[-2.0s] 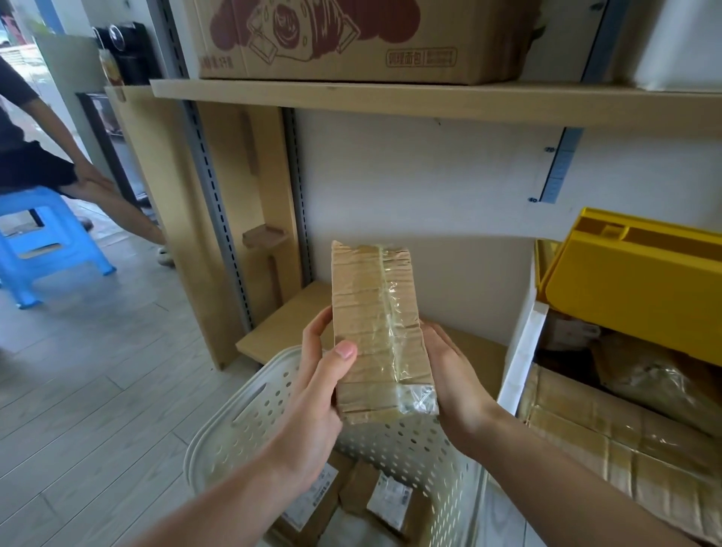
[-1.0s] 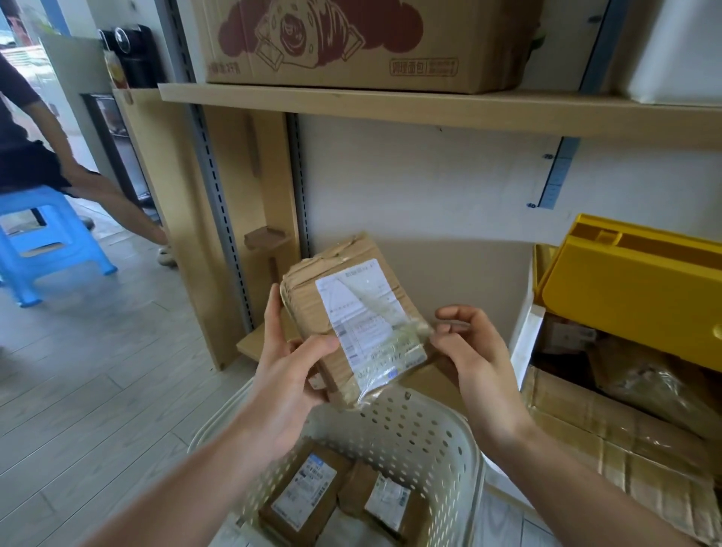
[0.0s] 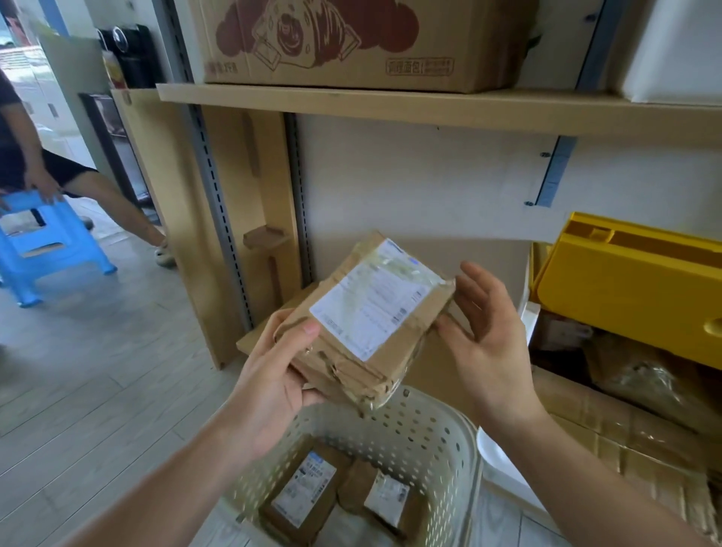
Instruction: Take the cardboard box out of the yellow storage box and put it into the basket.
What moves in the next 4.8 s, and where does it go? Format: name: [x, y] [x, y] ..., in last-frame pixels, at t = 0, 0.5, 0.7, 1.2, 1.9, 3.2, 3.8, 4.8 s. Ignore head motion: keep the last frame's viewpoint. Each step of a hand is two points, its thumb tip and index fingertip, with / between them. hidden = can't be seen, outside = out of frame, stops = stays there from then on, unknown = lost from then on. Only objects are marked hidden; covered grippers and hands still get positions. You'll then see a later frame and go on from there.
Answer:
crumpled cardboard parcel with long white label: [367, 316] [389, 350] [387, 351] [369, 357] [354, 388] [328, 497] [332, 537] outside
left hand: [321, 334]/[325, 316] [352, 333]/[348, 336] [347, 329]/[341, 330] [339, 337]/[331, 304] [327, 387]/[314, 348] [310, 472]/[315, 489] [295, 497]/[296, 485] [326, 450]/[332, 409]
right hand: [433, 315]/[459, 265] [425, 348]/[424, 290] [419, 349]/[428, 289] [401, 357]/[415, 294] [367, 381]/[382, 337] outside/[350, 442] outside/[344, 491] [339, 530]/[328, 464]

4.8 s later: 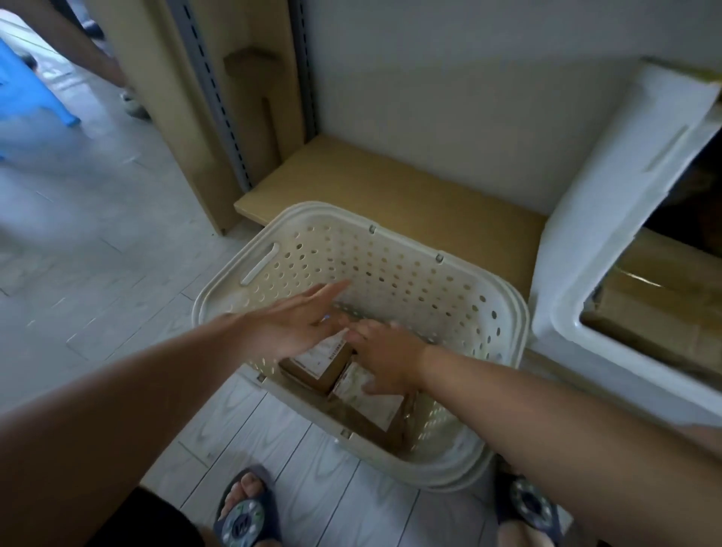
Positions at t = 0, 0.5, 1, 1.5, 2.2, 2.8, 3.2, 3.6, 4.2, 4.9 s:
small square tape-wrapped cardboard box: outside outside outside outside outside outside outside outside [638, 237] [392, 158]
left hand: [351, 315]/[354, 273] [355, 249]/[355, 193] [459, 205]/[455, 136] outside outside outside outside outside [654, 228]/[671, 141] [374, 87]/[336, 89]
right hand: [361, 385]/[348, 328] [374, 336]/[381, 219] [517, 261]/[574, 109] outside outside outside outside outside outside [496, 136]/[452, 160]

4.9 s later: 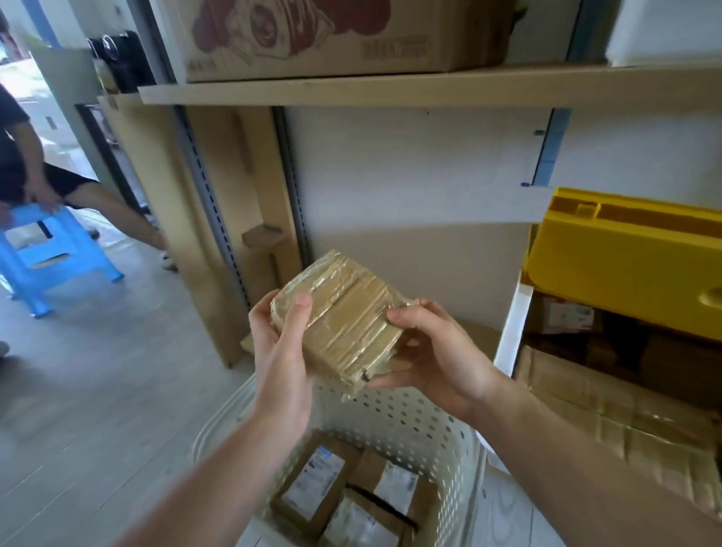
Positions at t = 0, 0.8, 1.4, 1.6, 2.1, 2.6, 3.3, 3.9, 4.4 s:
small square tape-wrapped cardboard box: [342, 320] [347, 315] [349, 314] [352, 313] [359, 310] [365, 309] [356, 301] [360, 305] [374, 313]
left hand: [313, 298]/[299, 289] [334, 317]/[299, 281] [354, 323]/[316, 277] [346, 323]/[320, 278] [322, 302]/[318, 259] [347, 320]/[322, 263] [342, 305]/[319, 271] [317, 296]/[301, 266] [328, 314]/[314, 266]
right hand: [386, 318]/[382, 318] [387, 300]/[363, 314] [392, 305]/[376, 299] [386, 304]/[362, 306] [371, 315]/[377, 298] [382, 307]/[400, 266] [368, 338]/[407, 254] [413, 284]/[416, 290] [433, 277]/[438, 273]

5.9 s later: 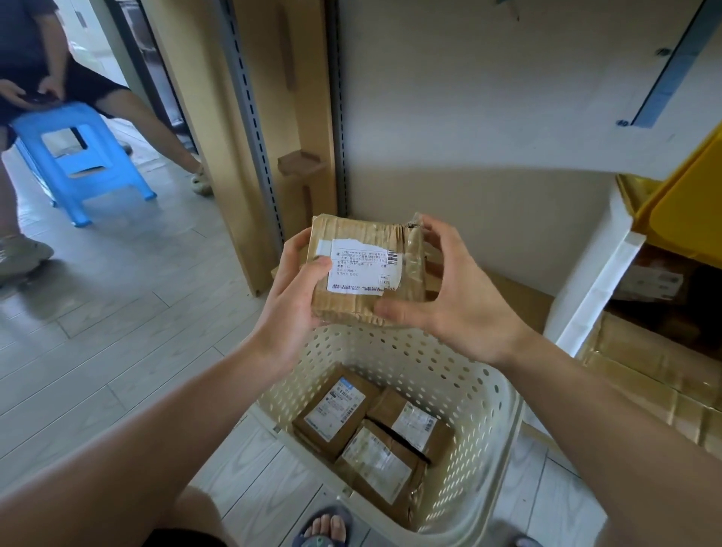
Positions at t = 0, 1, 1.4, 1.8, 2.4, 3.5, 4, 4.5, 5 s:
small square tape-wrapped cardboard box: [367, 271] [356, 351] [348, 362] [351, 371] [355, 387] stops
large rectangular cardboard box: [657, 378] [657, 378] [657, 378] [657, 378] [657, 378] [657, 378] [621, 397] [627, 390] [687, 382]
left hand: [327, 259]/[325, 232] [335, 332]/[339, 321] [324, 359]/[331, 346] [327, 363]/[335, 351] [342, 363]/[347, 321] outside outside outside outside
right hand: [372, 313]/[413, 219] [354, 390]/[381, 337] [335, 383]/[367, 345] [347, 407]/[368, 365] [414, 388]/[389, 321] outside outside outside outside

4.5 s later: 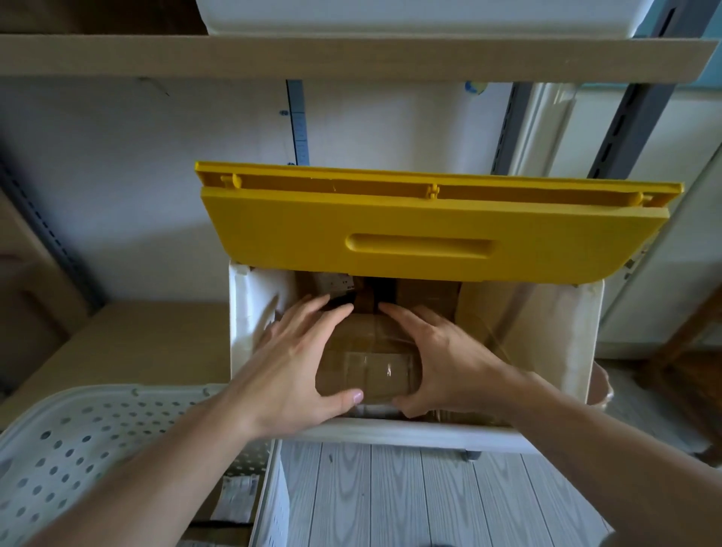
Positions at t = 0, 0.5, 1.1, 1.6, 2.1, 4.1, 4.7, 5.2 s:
large rectangular cardboard box: [367, 363] [370, 348] [335, 353] [252, 334] [147, 342] [92, 365] [97, 369] [102, 372]
left hand: [366, 389]/[352, 296] [317, 341]/[302, 263] [84, 432]/[191, 330] outside/[116, 348] outside outside unknown
right hand: [391, 405]/[381, 297] [423, 432]/[403, 291] [369, 460]/[367, 282] outside/[122, 320] [72, 455]/[26, 263] [91, 298]/[39, 286] unknown

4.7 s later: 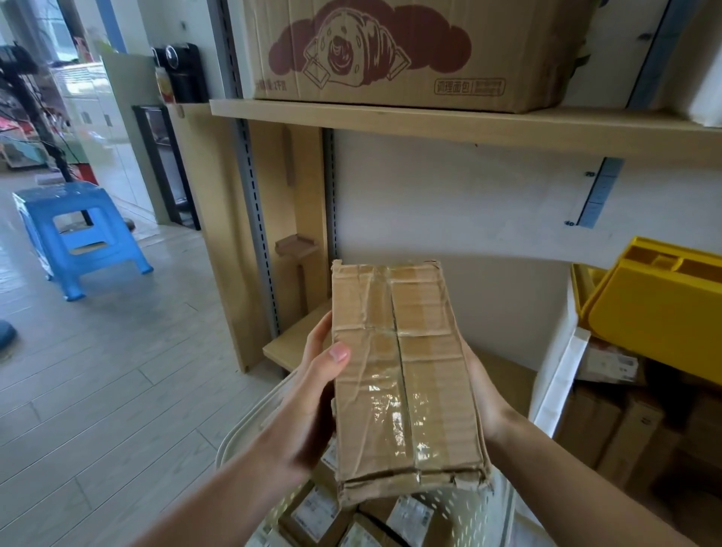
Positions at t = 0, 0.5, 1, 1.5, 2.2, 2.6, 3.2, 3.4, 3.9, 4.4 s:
large rectangular cardboard box: [388, 358] [382, 360] [382, 336] [379, 347] [347, 313] [370, 296] [371, 334] [363, 328] [403, 336] [396, 334]

